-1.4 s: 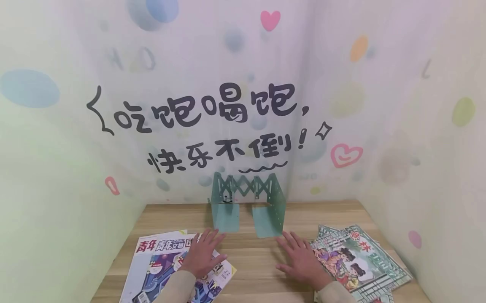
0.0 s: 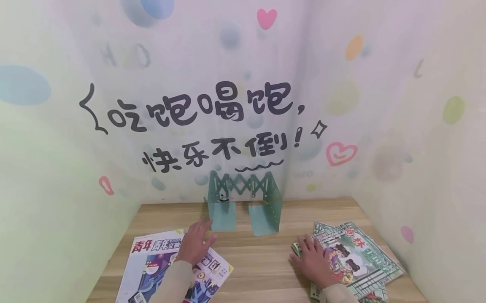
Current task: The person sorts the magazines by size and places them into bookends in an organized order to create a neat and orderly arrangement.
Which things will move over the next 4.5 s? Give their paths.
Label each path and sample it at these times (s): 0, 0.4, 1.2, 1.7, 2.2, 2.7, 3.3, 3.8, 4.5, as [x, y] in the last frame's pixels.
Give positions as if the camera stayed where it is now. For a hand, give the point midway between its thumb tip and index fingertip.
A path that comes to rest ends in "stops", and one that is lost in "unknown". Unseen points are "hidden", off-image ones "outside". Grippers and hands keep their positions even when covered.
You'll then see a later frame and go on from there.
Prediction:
left hand: [214, 227] [217, 219] [214, 212] [213, 209] [211, 207] [207, 202] [207, 198] stops
right hand: [294, 245] [296, 247] [297, 250] [297, 256] [297, 260] [297, 263] [300, 255] [304, 252] [304, 253]

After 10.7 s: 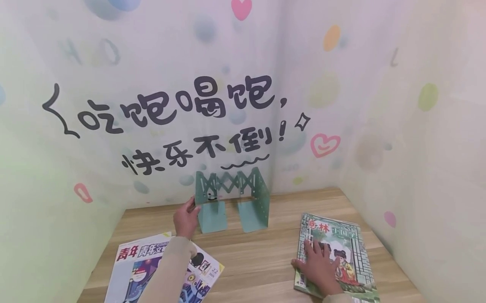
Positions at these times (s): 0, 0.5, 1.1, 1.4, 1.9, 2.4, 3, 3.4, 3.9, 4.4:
right hand: [297, 251] [297, 253] [299, 258] [300, 259] [298, 246] [301, 243] [303, 236] [306, 234] [308, 233] [310, 234]

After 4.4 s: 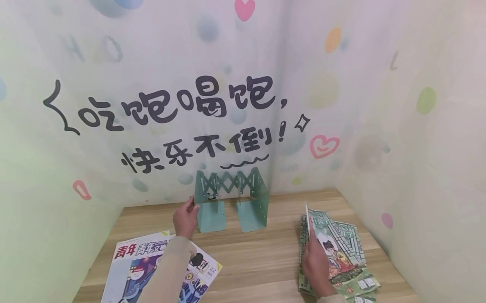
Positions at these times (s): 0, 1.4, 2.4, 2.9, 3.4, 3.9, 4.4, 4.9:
green magazine with two cartoon girls on the cover: [330, 251] [323, 247] [306, 237] [302, 233] [296, 232] [292, 231] [285, 233] [278, 234]
right hand: [309, 235] [310, 234] [307, 233] [304, 233] [299, 234] [296, 235] [292, 239] [286, 240]

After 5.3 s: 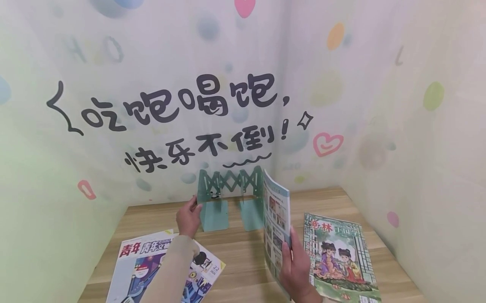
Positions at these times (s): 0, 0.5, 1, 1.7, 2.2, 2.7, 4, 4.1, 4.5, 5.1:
green magazine with two cartoon girls on the cover: [276, 226] [272, 220] [270, 213] [270, 205] [265, 207] [264, 207] [261, 194] [260, 195] [261, 197] [261, 203]
right hand: [286, 234] [282, 225] [279, 217] [278, 209] [279, 211] [277, 212] [271, 203] [272, 203] [275, 205] [274, 209]

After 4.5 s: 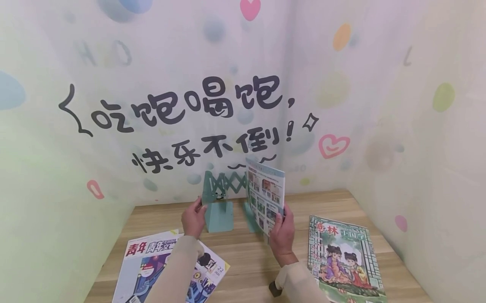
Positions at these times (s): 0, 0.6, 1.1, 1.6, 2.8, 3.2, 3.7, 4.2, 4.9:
green magazine with two cartoon girls on the cover: [266, 199] [265, 205] [266, 204] [265, 198] [259, 194] [259, 194] [259, 194] [260, 194] [253, 193]
right hand: [279, 207] [278, 211] [280, 213] [278, 210] [267, 210] [264, 210] [262, 210] [262, 211] [257, 210]

